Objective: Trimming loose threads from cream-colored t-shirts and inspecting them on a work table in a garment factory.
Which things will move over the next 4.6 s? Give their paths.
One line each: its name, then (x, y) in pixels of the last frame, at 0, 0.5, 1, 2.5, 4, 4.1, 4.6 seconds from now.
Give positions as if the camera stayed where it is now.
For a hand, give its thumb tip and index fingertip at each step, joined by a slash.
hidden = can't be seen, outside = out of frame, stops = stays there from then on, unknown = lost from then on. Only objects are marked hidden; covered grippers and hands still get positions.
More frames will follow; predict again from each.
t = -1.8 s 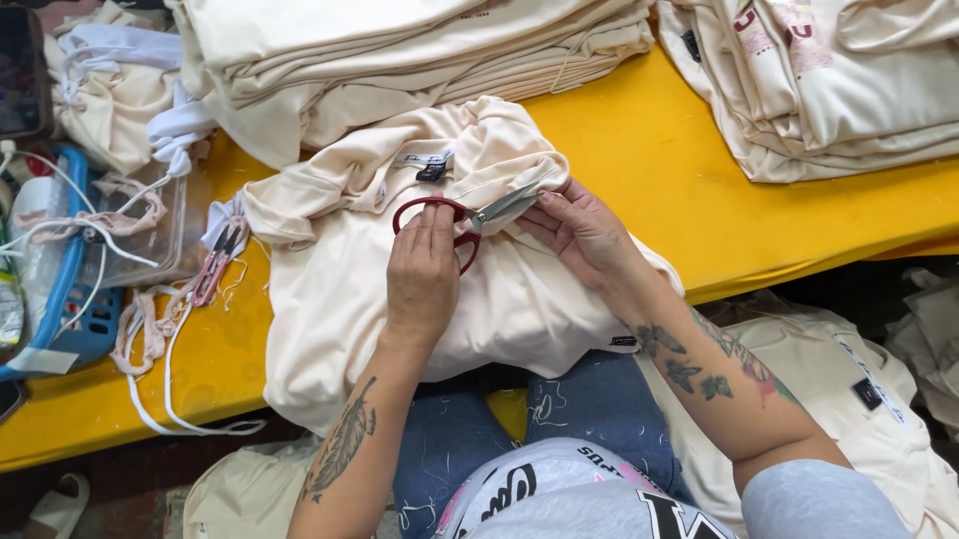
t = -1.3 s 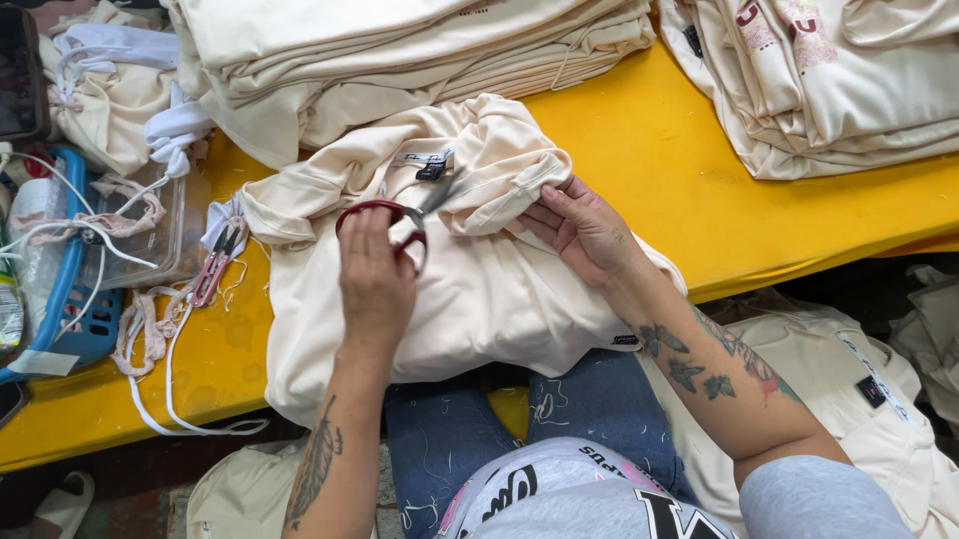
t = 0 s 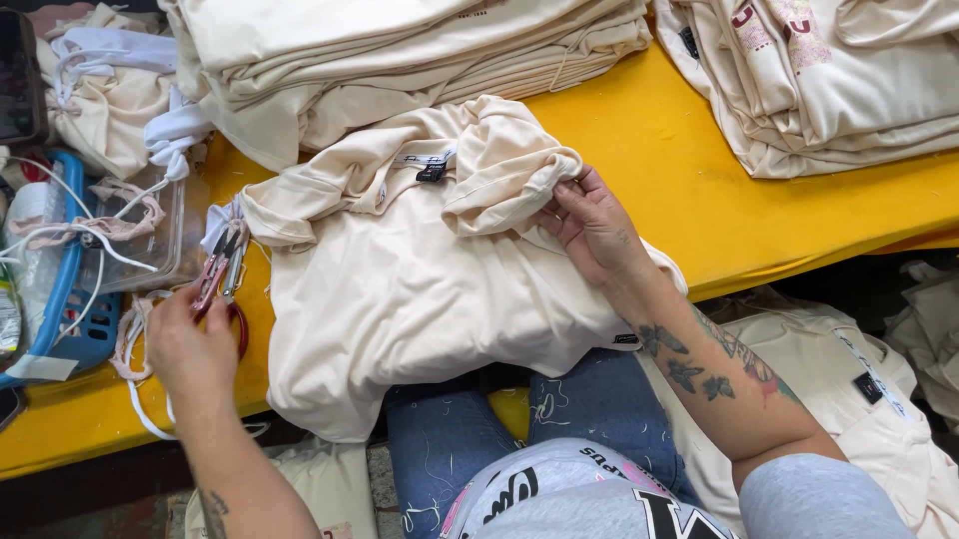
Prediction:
cream t-shirt with printed neck tape: (450, 266) (444, 266) (445, 267) (470, 275) (492, 240) (496, 237) (486, 246)
red-handled scissors: (229, 296) (230, 284) (206, 312) (470, 239) (202, 331) stops
left hand: (225, 300)/(201, 289) (247, 288)/(215, 276) (242, 328)/(221, 319) (449, 272)/(455, 237) (291, 216)/(255, 202) (296, 206)/(266, 192) (297, 216)/(294, 213)
right hand: (557, 189)/(560, 168) (542, 196)/(554, 164) (536, 197)/(546, 166) (529, 208)/(536, 176) (345, 174)/(339, 176) (356, 162)/(351, 161) (417, 108)/(434, 90)

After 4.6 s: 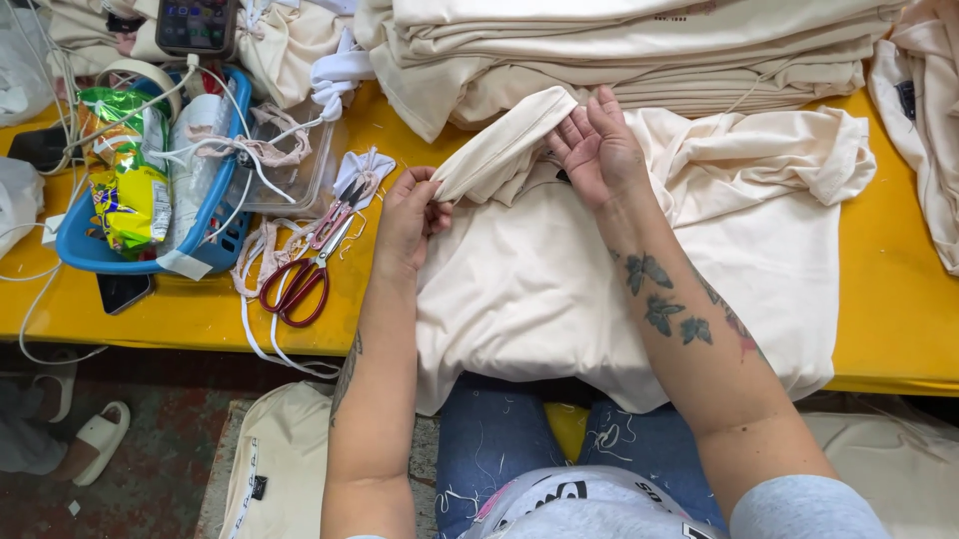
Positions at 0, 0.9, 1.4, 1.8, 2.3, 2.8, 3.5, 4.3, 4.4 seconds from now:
left hand: (439, 180)/(437, 177) (358, 171)/(352, 171) (367, 165)/(347, 165) (445, 171)/(454, 144) (577, 169)/(584, 157) (617, 208)/(622, 197) (606, 202)/(610, 201) (621, 210)/(623, 210) (619, 210)/(622, 210)
right hand: (590, 101)/(604, 84) (493, 248)/(485, 237) (492, 276)/(484, 236) (661, 178)/(678, 161) (654, 198)/(640, 192) (638, 201)/(627, 197) (630, 197)/(625, 199) (622, 203)/(621, 205) (621, 204)/(620, 206)

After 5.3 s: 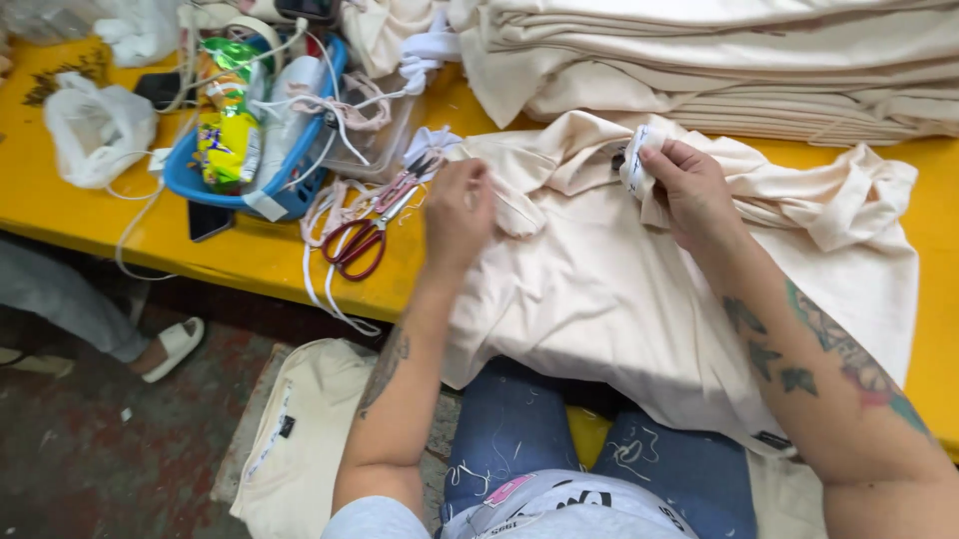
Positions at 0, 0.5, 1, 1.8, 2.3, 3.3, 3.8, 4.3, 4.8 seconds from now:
cream t-shirt with printed neck tape: (644, 284) (634, 283) (659, 282) (592, 246) (582, 230) (594, 246) (642, 268) (649, 265) (653, 265)
pink thread snips with fabric cord: (402, 186) (402, 189) (562, 81) (427, 165) (600, 176) (614, 165) (615, 176) stops
left hand: (483, 180)/(484, 172) (405, 196)/(401, 181) (569, 98)/(580, 58) (400, 151)/(427, 139) (613, 142)/(623, 138) (601, 153)/(613, 117) (620, 168)/(630, 135) (621, 161)/(636, 141) (625, 161)/(639, 132)
right hand: (635, 155)/(632, 156) (629, 154)/(626, 151) (662, 143)/(656, 138) (659, 163)/(648, 153) (663, 178)/(654, 169) (659, 173)/(647, 164) (646, 147)/(638, 145) stops

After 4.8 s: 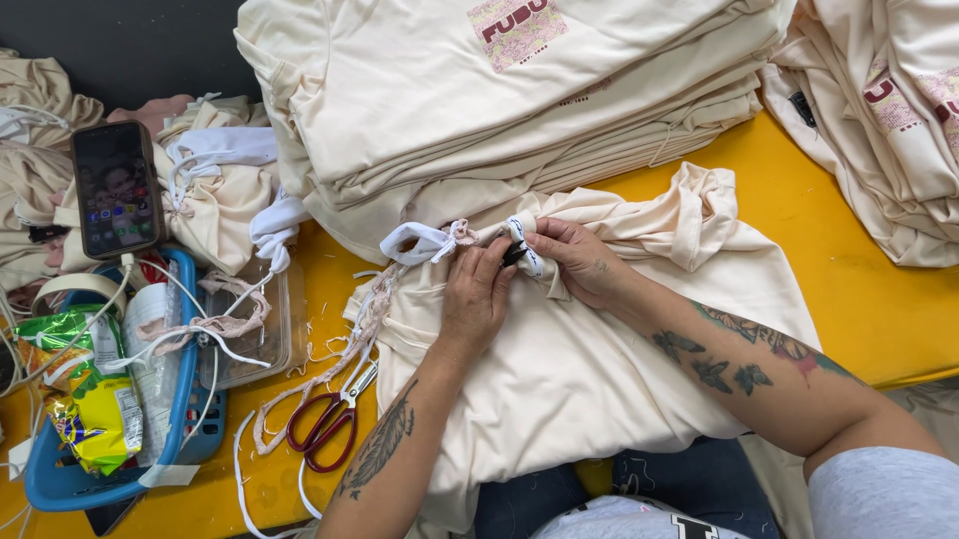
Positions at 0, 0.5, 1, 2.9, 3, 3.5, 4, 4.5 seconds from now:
cream t-shirt with printed neck tape: (584, 341) (587, 344) (586, 342) (565, 339) (567, 329) (570, 336) (542, 323) (535, 345)
pink thread snips with fabric cord: (508, 256) (509, 257) (507, 254) hidden hidden (505, 248) (483, 264) (472, 253)
left hand: (513, 267)/(511, 235) (512, 268)/(512, 241) (507, 267)/(507, 239) (540, 464)/(529, 424) (484, 401)/(475, 379) (515, 259)/(504, 236) (510, 261)/(496, 239) (487, 253)/(477, 238)

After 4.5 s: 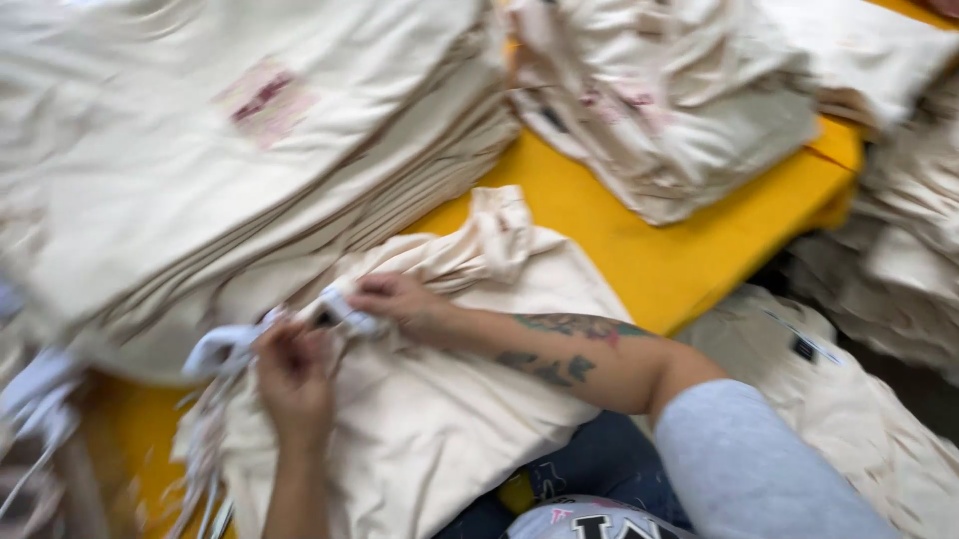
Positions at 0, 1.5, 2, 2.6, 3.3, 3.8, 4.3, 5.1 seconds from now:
cream t-shirt with printed neck tape: (420, 397) (444, 450) stops
pink thread snips with fabric cord: (297, 344) hidden hidden hidden outside outside (198, 499) (278, 324)
folded cream t-shirt with hang tag: hidden hidden hidden hidden hidden outside outside (323, 424)
left hand: (313, 339)/(298, 327) (371, 295)/(368, 297) (380, 294)/(376, 299) outside outside outside (335, 354)/(337, 324) (307, 341)/(292, 314)

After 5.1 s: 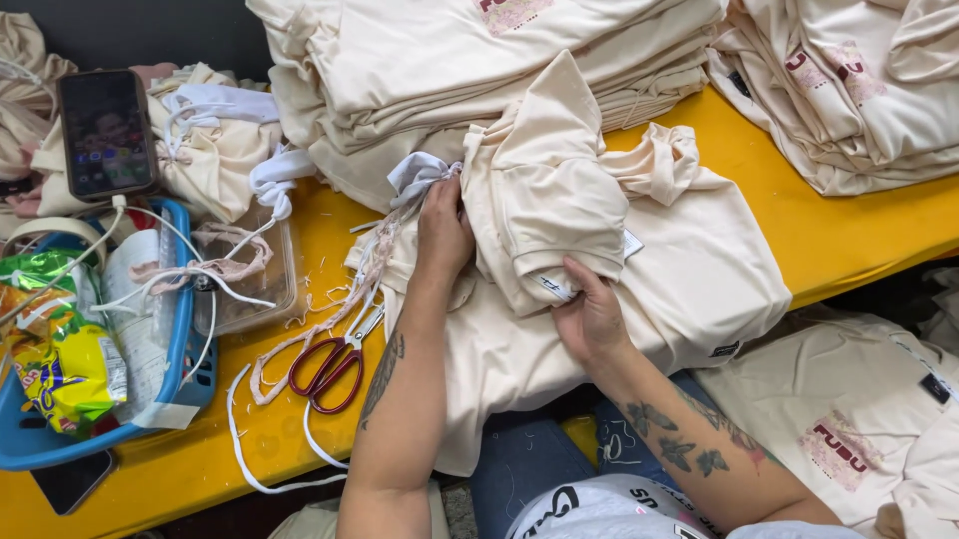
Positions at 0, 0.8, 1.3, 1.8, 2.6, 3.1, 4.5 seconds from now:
cream t-shirt with printed neck tape: (599, 314) (599, 314) (599, 314) (599, 314) (599, 314) (599, 314) (575, 273)
pink thread snips with fabric cord: (454, 180) (470, 192) (479, 199) (480, 201) (470, 209) (475, 220) (467, 199)
folded cream t-shirt with hang tag: (542, 195) (579, 197) (933, 185) outside (935, 1) outside outside
left hand: (471, 201)/(466, 176) (471, 210)/(465, 189) (479, 206)/(477, 188) (476, 206)/(477, 189) (470, 212)/(472, 198) (488, 234)/(478, 196) (485, 195)/(482, 192)
right hand: (570, 258)/(561, 238) (563, 217)/(554, 214) (879, 202)/(885, 158) (944, 238)/outside (906, 22)/(903, 22) (635, 187)/(628, 171) (510, 185)/(504, 181)

